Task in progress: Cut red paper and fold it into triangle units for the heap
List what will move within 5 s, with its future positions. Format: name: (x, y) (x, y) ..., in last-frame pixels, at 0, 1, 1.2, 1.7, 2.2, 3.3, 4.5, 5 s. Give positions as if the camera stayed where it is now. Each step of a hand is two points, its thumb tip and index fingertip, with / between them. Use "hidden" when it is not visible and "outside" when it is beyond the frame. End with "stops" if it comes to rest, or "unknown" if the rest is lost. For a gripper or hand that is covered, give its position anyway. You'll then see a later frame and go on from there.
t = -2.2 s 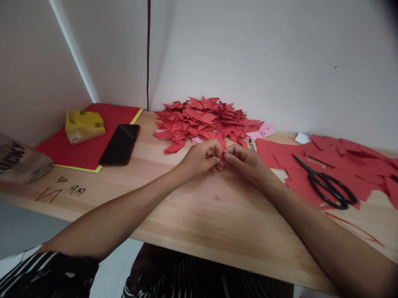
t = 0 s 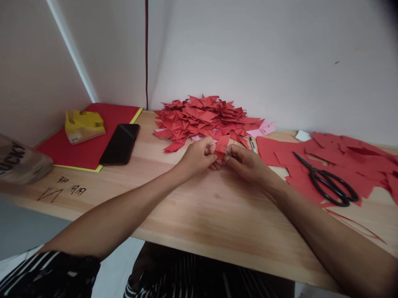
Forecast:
small folded red paper piece: (221, 147) (223, 147) (223, 146) (223, 145) (222, 147) (224, 155) (225, 147) (224, 148)
left hand: (219, 157)/(212, 153) (214, 157)/(212, 153) (214, 155)/(212, 153) (213, 156)/(212, 153) (212, 155)/(213, 151) (214, 159)/(219, 156) (218, 153)/(215, 151) (217, 153)/(215, 152)
right hand: (224, 159)/(228, 162) (224, 159)/(226, 162) (223, 158)/(227, 161) (223, 158)/(226, 163) (223, 159)/(223, 163) (233, 150)/(226, 151) (232, 143)/(235, 149) (231, 144)/(234, 150)

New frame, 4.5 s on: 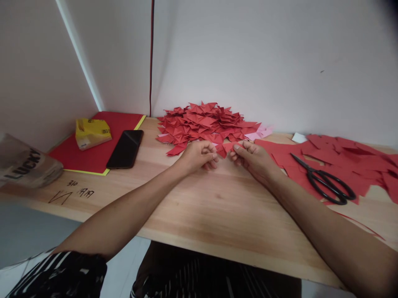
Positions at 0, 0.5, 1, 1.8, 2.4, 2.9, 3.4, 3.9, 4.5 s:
small folded red paper piece: (225, 150) (224, 150) (230, 148) (224, 152) (224, 154) (223, 153) (216, 160) (215, 164) (217, 165)
left hand: (218, 156)/(215, 153) (217, 155)/(216, 154) (205, 140)/(202, 140) (217, 151)/(221, 148) (220, 153)/(224, 151) (219, 154)/(218, 164) (213, 148)/(220, 145) (221, 157)/(219, 160) (220, 158)/(219, 163)
right hand: (232, 145)/(234, 151) (231, 146)/(234, 152) (230, 150)/(234, 155) (225, 153)/(228, 161) (225, 152)/(227, 161) (224, 153)/(227, 152) (223, 154)/(227, 157) (222, 156)/(227, 158) (224, 157)/(224, 161)

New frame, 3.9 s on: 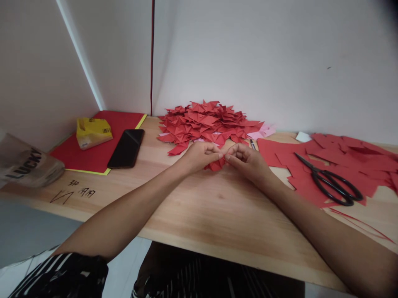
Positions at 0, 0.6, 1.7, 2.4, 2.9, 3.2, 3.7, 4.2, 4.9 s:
small folded red paper piece: (217, 164) (219, 165) (227, 155) (224, 153) (223, 153) (224, 152) stops
left hand: (224, 156)/(222, 160) (222, 157)/(221, 163) (224, 150)/(220, 160) (225, 155)/(230, 158) (221, 154)/(227, 160) (222, 154)/(228, 159) (223, 154)/(229, 157) (224, 157)/(225, 157) (225, 156)/(225, 156)
right hand: (224, 156)/(229, 157) (226, 157)/(226, 160) (237, 149)/(235, 151) (232, 154)/(227, 157) (230, 157)/(223, 158) (230, 155)/(225, 155) (230, 153)/(232, 156) (227, 154)/(229, 156) (228, 154)/(226, 153)

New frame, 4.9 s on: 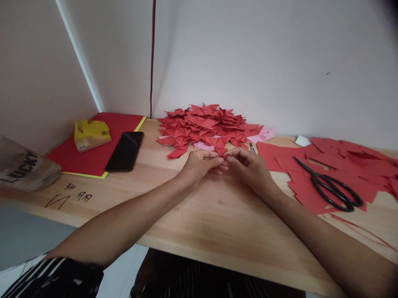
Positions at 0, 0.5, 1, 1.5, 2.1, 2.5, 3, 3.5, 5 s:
left hand: (225, 160)/(225, 160) (224, 160)/(225, 161) (222, 162)/(225, 163) (223, 164)/(220, 170) (224, 162)/(222, 169) (224, 160)/(222, 167) (224, 161)/(222, 168) (226, 161)/(222, 167) (222, 156)/(220, 161)
right hand: (227, 158)/(225, 157) (226, 158)/(229, 160) (225, 158)/(230, 165) (225, 159)/(227, 168) (225, 157)/(230, 169) (227, 155)/(233, 172) (226, 156)/(233, 171) (227, 156)/(231, 169) (231, 152)/(232, 163)

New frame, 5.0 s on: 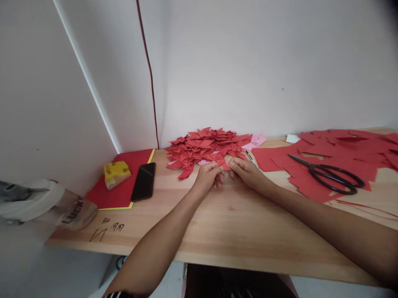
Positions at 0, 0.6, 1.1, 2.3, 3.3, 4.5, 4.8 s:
left hand: (223, 168)/(223, 173) (224, 167)/(226, 173) (223, 170)/(226, 175) (226, 171)/(227, 179) (223, 175)/(224, 182) stops
right hand: (229, 163)/(233, 172) (228, 167)/(225, 168) (228, 167)/(229, 170) (226, 169)/(228, 172) (228, 173)/(229, 178) stops

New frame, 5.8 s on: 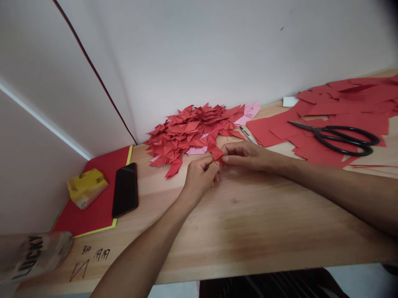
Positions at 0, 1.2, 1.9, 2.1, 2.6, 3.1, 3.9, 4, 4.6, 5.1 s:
left hand: (217, 164)/(218, 174) (215, 160)/(217, 170) (215, 161)/(217, 170) (216, 161)/(218, 170) (213, 161)/(216, 168) (215, 159)/(214, 166) (215, 160)/(211, 171) (216, 161)/(213, 171) (216, 160)/(212, 172) (216, 165)/(217, 171)
right hand: (222, 160)/(226, 166) (221, 158)/(227, 159) (222, 158)/(224, 157) (223, 159)/(222, 158) (222, 159)/(224, 160) (222, 160)/(224, 162) (220, 162)/(224, 164) (220, 163)/(222, 164) (221, 161)/(223, 167) (221, 165)/(227, 168)

